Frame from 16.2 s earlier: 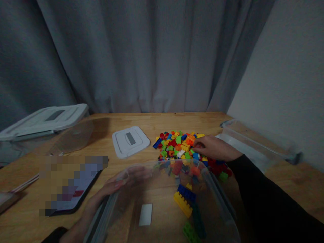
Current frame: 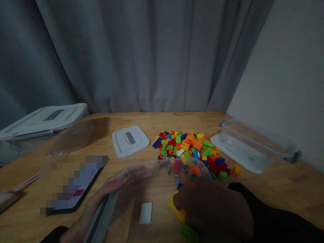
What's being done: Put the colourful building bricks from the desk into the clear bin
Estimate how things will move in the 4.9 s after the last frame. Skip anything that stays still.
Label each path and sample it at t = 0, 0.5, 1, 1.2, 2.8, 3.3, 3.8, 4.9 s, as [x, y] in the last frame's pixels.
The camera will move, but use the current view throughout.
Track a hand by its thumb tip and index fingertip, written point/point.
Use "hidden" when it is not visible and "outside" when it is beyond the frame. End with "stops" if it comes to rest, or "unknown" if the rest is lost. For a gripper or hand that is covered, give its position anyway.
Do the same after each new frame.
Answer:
small yellow brick: [237, 169] [237, 169] [237, 169] [237, 169] [228, 157] hidden hidden [174, 180]
right hand: [191, 210]/[187, 213] [189, 210]/[187, 212] [187, 168]/[188, 173] [211, 129]/[209, 130] [225, 151]/[222, 146] [207, 139]/[201, 135] [193, 149]/[186, 139] [179, 178]/[178, 182]

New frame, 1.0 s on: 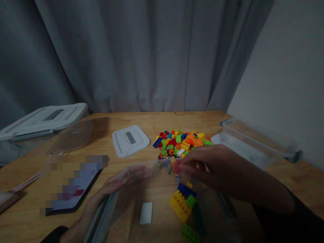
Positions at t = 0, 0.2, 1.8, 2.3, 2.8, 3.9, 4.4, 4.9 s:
small yellow brick: [238, 170] [238, 170] [228, 157] hidden hidden [175, 179] stops
left hand: [123, 182]/[133, 178] [124, 180]/[140, 172] stops
right hand: [188, 168]/[189, 173] [212, 129]/[210, 130] [226, 151]/[222, 146] [207, 139]/[202, 135] [194, 148]/[187, 138] [180, 178]/[178, 182] [178, 183]/[178, 187] [177, 183]/[176, 186]

